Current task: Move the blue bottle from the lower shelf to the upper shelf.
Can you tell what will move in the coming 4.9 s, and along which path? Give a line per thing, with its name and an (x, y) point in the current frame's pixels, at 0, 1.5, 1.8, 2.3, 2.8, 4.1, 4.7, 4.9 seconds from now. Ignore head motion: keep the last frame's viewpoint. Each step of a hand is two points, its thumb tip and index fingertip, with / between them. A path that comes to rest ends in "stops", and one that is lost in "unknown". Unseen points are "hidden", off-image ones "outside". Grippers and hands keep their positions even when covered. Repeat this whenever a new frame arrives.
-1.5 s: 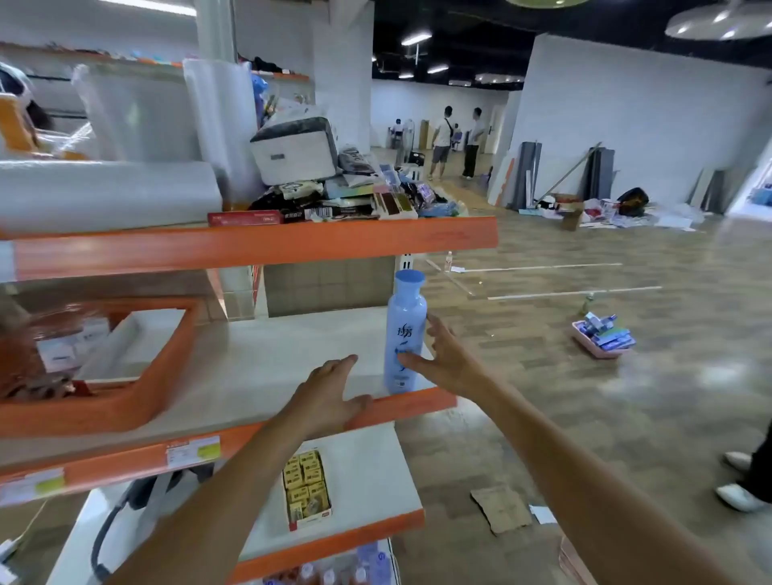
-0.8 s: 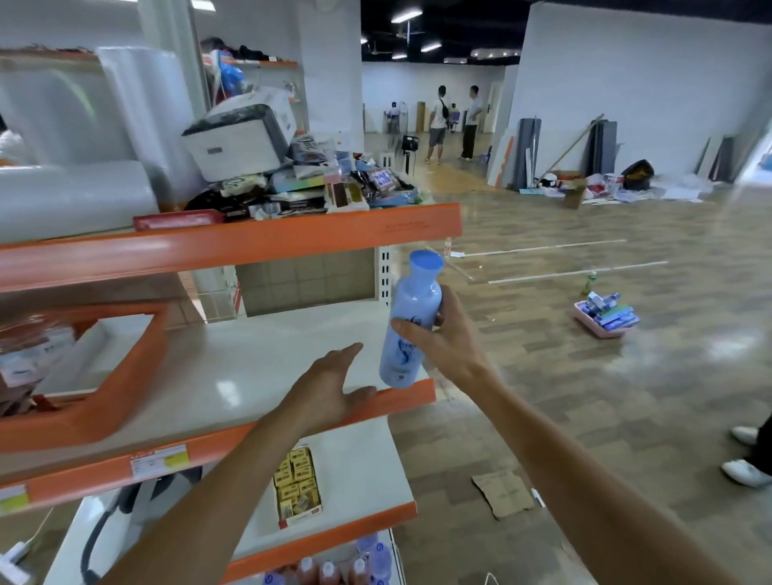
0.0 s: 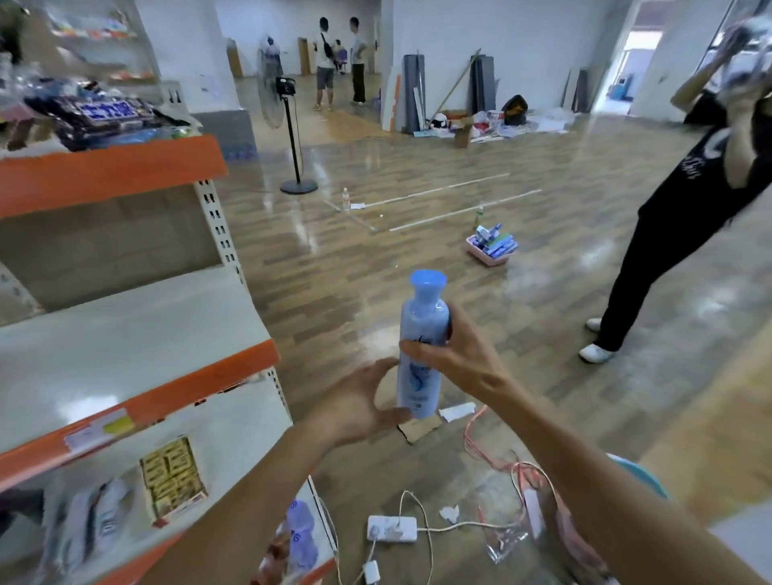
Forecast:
light blue bottle: (422, 345) (418, 262) (439, 238) (402, 208) (334, 177) (195, 146) (165, 143) (158, 142)
left hand: (417, 410)/(403, 357) (421, 309)/(406, 287) (422, 285)/(405, 262) (385, 244)/(368, 230) (317, 209)/(301, 195) (194, 175)/(169, 170) (174, 160)/(145, 169) (165, 166)/(140, 164)
right hand: (407, 345)/(422, 315) (408, 253)/(411, 247) (430, 232)/(433, 227) (394, 205)/(395, 198) (326, 173)/(330, 167) (190, 145)/(184, 138) (163, 141)/(152, 137) (157, 141)/(144, 137)

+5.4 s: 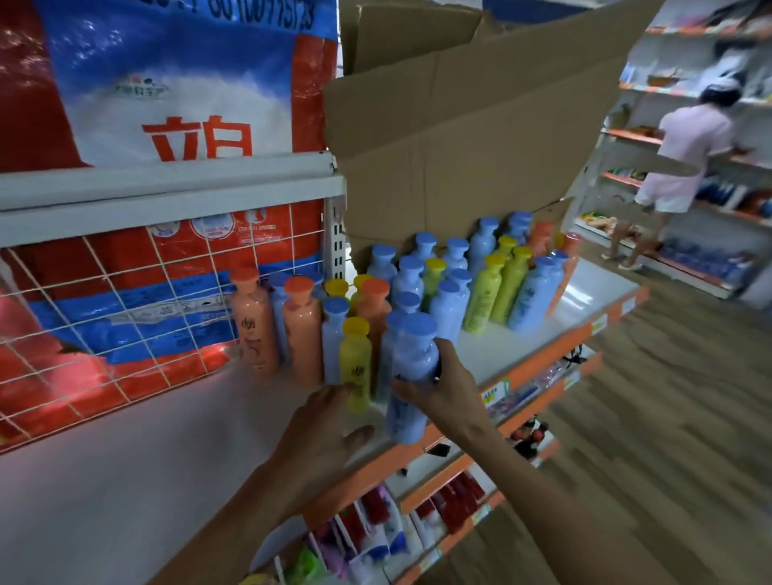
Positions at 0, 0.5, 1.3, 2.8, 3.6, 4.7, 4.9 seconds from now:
light blue bottle: (411, 378) (441, 350) (449, 352) (104, 417) outside outside outside
left hand: (375, 426)/(367, 391) (366, 381)/(340, 361) (378, 363)/(349, 336) (134, 452)/(114, 409) outside outside (71, 451)/(50, 430)
right hand: (396, 383)/(418, 352) (427, 355)/(452, 329) (445, 371)/(466, 328) (88, 456)/(116, 397) (73, 455)/(69, 425) (61, 470)/(70, 427) (132, 435)/(139, 395)

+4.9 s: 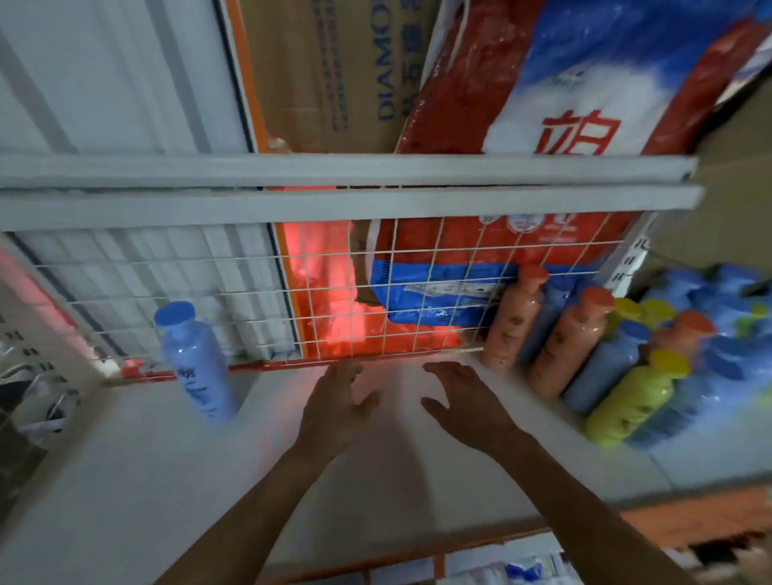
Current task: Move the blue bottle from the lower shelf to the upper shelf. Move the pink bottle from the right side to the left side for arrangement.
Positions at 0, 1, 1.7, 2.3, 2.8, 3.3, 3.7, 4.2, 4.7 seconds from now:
salmon pink bottle: (514, 318) (516, 314) (349, 326) (340, 324) (348, 323) stops
salmon pink bottle: (569, 343) (569, 343) (569, 343) (569, 343) (569, 343) (577, 332) (475, 338) (380, 340) (380, 342)
left hand: (381, 391)/(365, 368) (540, 320)/(509, 294) (371, 333)/(343, 322) (367, 354)/(332, 344) (543, 368)/(527, 335) (606, 359)/(569, 320) (498, 356)/(470, 334) (401, 347)/(359, 317) (401, 376)/(383, 367)
right hand: (422, 395)/(425, 360) (544, 391)/(545, 360) (423, 383)/(420, 352) (418, 379)/(418, 347) (544, 413)/(547, 380) (559, 414)/(558, 380) (505, 402)/(505, 371) (416, 390)/(410, 360) (429, 393)/(428, 360)

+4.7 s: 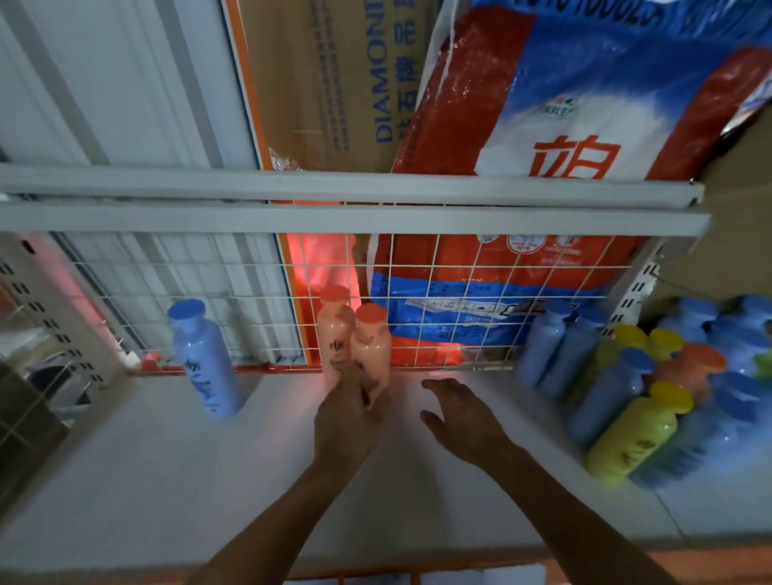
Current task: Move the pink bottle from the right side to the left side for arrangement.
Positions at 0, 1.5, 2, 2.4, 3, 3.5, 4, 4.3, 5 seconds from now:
yellow bottle: (637, 432) (615, 421) (517, 370) (510, 356) (512, 370) stops
salmon pink bottle: (688, 372) (688, 372) (688, 372) (688, 372) (680, 399) (712, 375) (701, 348) (631, 387) (413, 412)
left hand: (391, 387)/(375, 377) (658, 435)/(624, 400) (545, 377)/(523, 352) (534, 364)/(510, 334) (725, 379)/(695, 343) (759, 337)/(731, 316) (771, 291)/(746, 262) (688, 338)/(660, 314) (434, 429)/(411, 380)
right hand: (420, 408)/(423, 375) (683, 487)/(681, 473) (608, 455)/(607, 432) (626, 446)/(621, 429) (702, 462)/(687, 462) (757, 443)/(770, 421) (682, 391)/(680, 346) (624, 406)/(620, 368) (408, 455)/(412, 405)

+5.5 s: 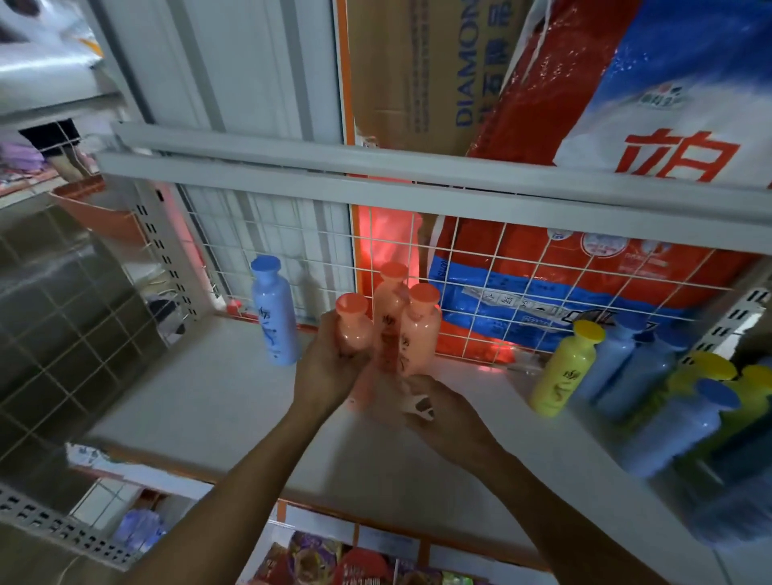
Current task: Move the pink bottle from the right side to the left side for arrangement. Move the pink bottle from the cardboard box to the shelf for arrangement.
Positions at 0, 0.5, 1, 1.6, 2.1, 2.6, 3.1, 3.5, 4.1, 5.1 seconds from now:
salmon pink bottle: (353, 340) (372, 339) stops
left hand: (372, 347)/(351, 314) (395, 363)/(360, 343) (585, 440)/(583, 394) outside outside outside outside outside outside outside
right hand: (402, 415)/(403, 378) (450, 408)/(455, 378) (588, 459)/(605, 427) outside outside outside outside outside outside outside

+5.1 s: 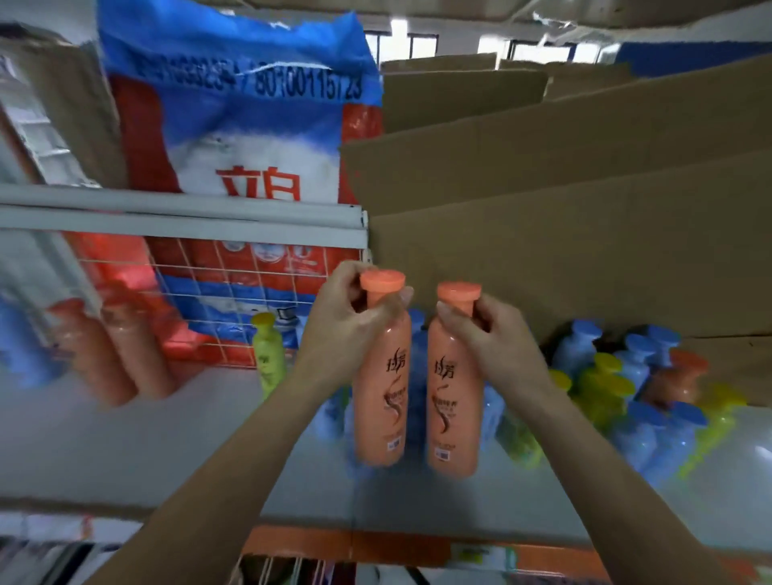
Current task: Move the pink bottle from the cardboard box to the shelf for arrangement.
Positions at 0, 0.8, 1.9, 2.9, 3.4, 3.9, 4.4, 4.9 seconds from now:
salmon pink bottle: (381, 368) (116, 415) (54, 376) (69, 362) (67, 354) (64, 366) (64, 366) hidden
salmon pink bottle: (455, 379) (183, 409) (77, 368) (85, 360) (91, 363) (95, 362) (95, 362) hidden
left hand: (408, 293)/(392, 283) (99, 370)/(83, 355) (26, 332)/(7, 326) (24, 320)/(19, 322) outside (76, 399)/(91, 395) (237, 442)/(263, 413) (451, 511)/(481, 458)
right hand: (439, 306)/(442, 320) (160, 369)/(171, 356) (54, 342)/(70, 326) (57, 367)/(105, 320) (65, 380)/(108, 329) (144, 398)/(176, 363) (302, 460)/(329, 422) (523, 545)/(560, 501)

